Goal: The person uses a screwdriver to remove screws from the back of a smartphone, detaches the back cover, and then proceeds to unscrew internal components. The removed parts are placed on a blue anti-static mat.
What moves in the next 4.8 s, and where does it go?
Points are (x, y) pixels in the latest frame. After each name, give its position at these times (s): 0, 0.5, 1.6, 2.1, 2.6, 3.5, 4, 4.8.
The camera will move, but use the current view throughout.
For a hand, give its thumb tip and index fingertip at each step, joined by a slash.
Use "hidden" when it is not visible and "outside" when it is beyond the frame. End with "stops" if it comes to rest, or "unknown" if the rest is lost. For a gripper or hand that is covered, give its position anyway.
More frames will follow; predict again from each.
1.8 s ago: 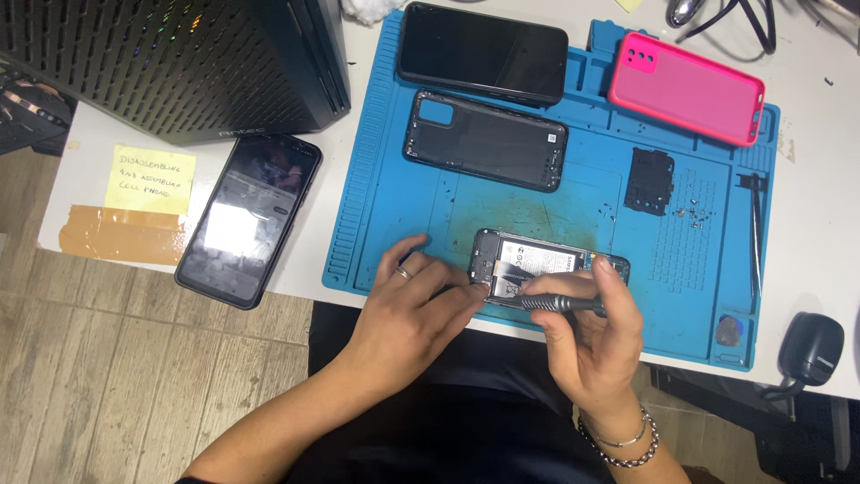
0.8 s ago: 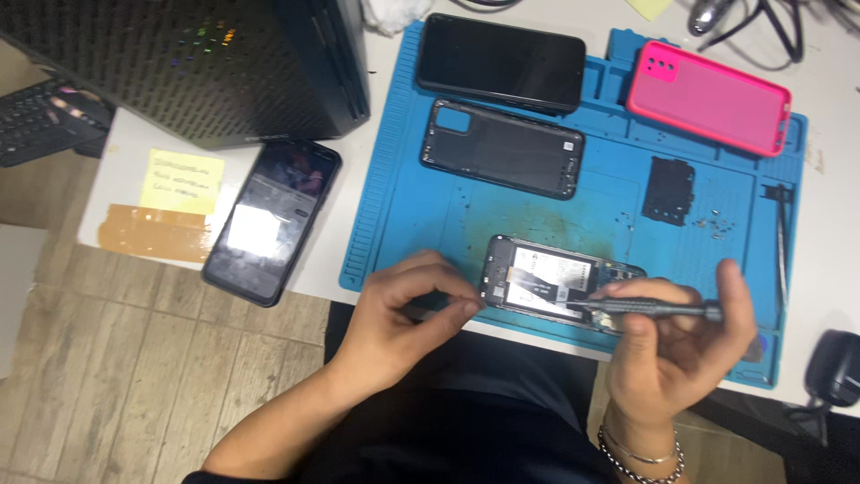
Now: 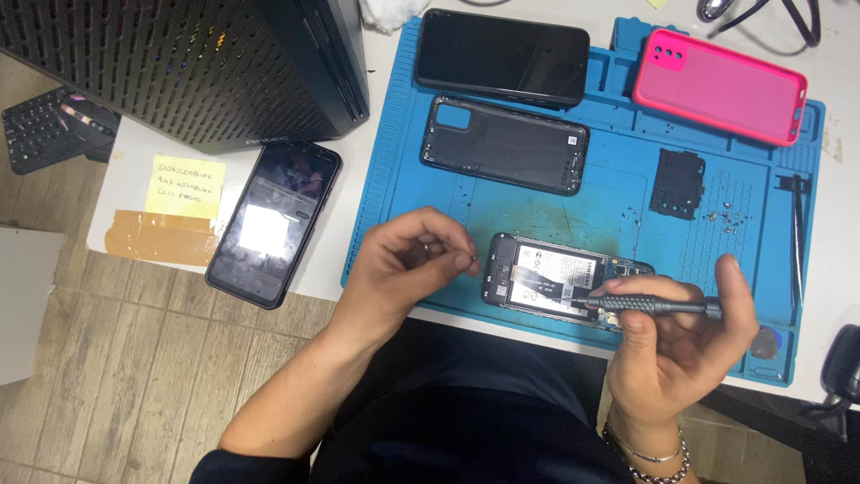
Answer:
left hand: (472, 260)/(468, 253) (481, 245)/(475, 235) (505, 264)/(512, 260) (512, 250)/(516, 250) (508, 273)/(515, 272) (505, 274)/(512, 270) (502, 270)/(510, 273) (502, 276)/(505, 259)

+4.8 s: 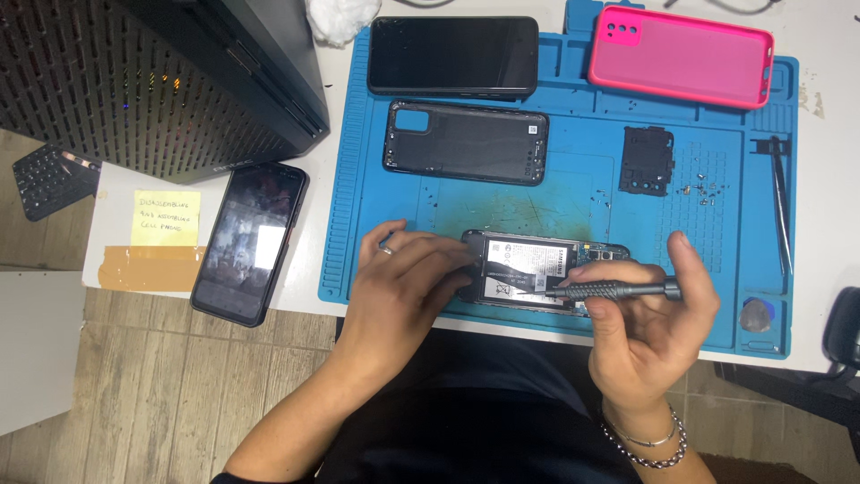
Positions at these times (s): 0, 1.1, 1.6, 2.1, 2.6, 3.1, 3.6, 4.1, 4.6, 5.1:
gray precision screwdriver: (607, 289) (605, 289) (604, 289) (602, 290) (556, 264) (516, 251) (513, 255) (487, 257) (474, 259) (455, 265)
left hand: (467, 275)/(467, 259) (471, 277)/(471, 280) (467, 282)/(472, 283) (468, 284)/(468, 280) (473, 316)/(464, 245) (465, 308)/(453, 235) (462, 309)/(453, 236) (462, 310)/(453, 237) (460, 310)/(453, 243) (460, 311)/(450, 248)
right hand: (597, 296)/(678, 245) (597, 296)/(675, 242) (596, 296)/(676, 242) (594, 296)/(673, 242) (546, 270)/(602, 205) (508, 257)/(560, 184) (508, 264)/(559, 191) (513, 268)/(517, 221) (479, 271)/(490, 226) (477, 279)/(462, 236)

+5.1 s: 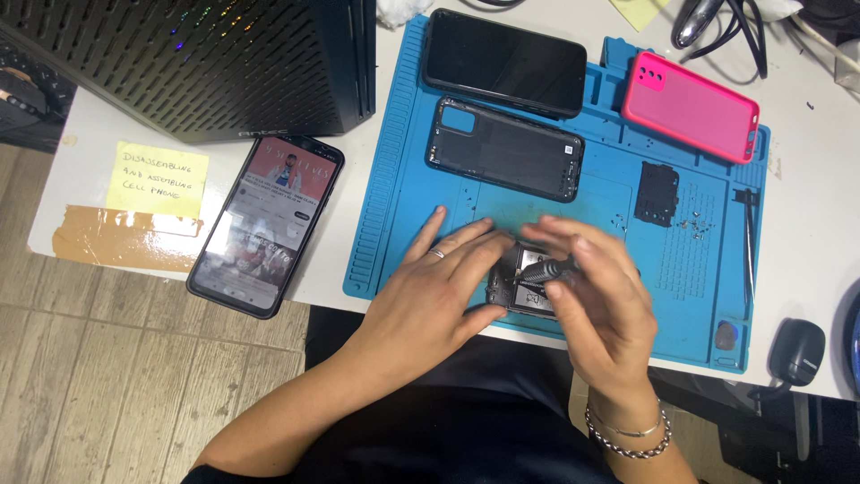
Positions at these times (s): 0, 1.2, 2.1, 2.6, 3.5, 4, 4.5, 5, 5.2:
gray precision screwdriver: (544, 272) (566, 274) (719, 293) stops
left hand: (506, 316)/(509, 253) (507, 323)/(512, 249) (462, 203)/(461, 203) (469, 194)/(464, 203) (483, 218)/(491, 219) (516, 313)/(512, 310) stops
right hand: (554, 287)/(572, 245) (569, 287)/(604, 243) (709, 291)/(812, 280) (706, 293)/(805, 278) (709, 292)/(801, 271) (704, 290)/(793, 267) stops

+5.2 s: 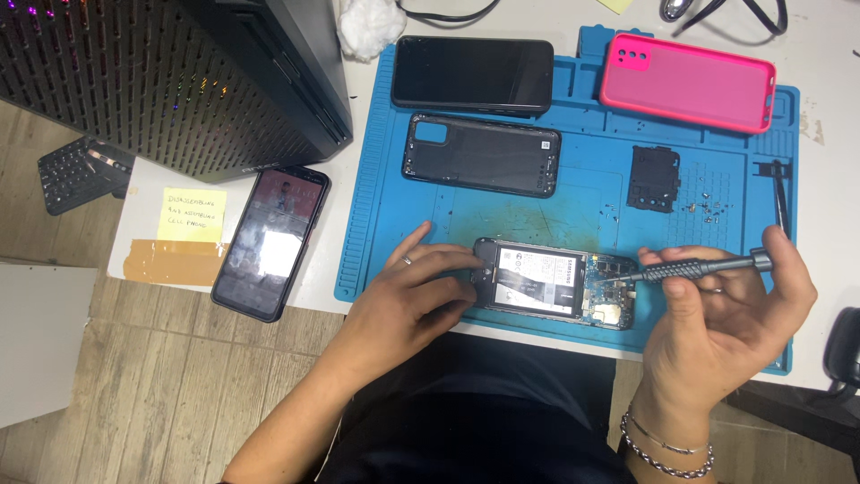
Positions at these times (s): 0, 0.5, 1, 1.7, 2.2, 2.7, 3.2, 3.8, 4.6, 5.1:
gray precision screwdriver: (688, 269) (688, 269) (687, 269) (513, 274) (499, 281) (474, 295) (465, 293) (463, 303) (454, 307) (451, 316)
left hand: (472, 305)/(468, 303) (472, 302)/(468, 297) (466, 309)/(471, 282) (456, 300)/(467, 280) (455, 302)/(464, 279) (453, 299)/(469, 276) (450, 303)/(468, 277) (448, 305)/(466, 277) (443, 300)/(460, 279) (439, 304)/(464, 278)
right hand: (672, 271)/(770, 237) (670, 273)/(768, 237) (671, 273)/(766, 239) (505, 289)/(547, 234) (496, 299)/(529, 247) (473, 313)/(484, 280) (487, 304)/(478, 271) (467, 313)/(478, 286) (459, 316)/(478, 290) (476, 333)/(464, 318)

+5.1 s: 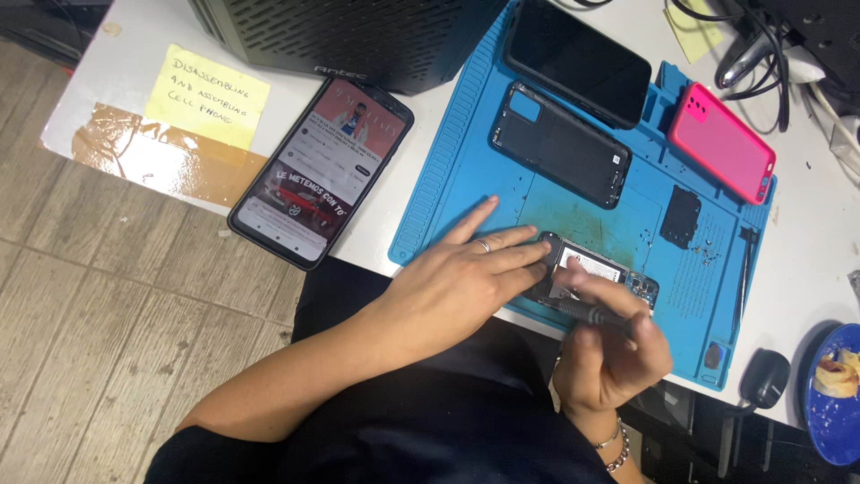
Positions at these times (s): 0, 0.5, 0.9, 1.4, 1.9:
gray precision screwdriver: (586, 311) (634, 296) (725, 308) (752, 319) (759, 325)
left hand: (509, 288)/(544, 268) (522, 291)/(545, 269) (511, 298)/(553, 287) (520, 272)/(564, 251) (534, 187)/(535, 193)
right hand: (592, 331)/(643, 321) (605, 291)/(720, 281) (695, 297)/(823, 306) (717, 309)/(838, 318) (719, 319)/(843, 319)

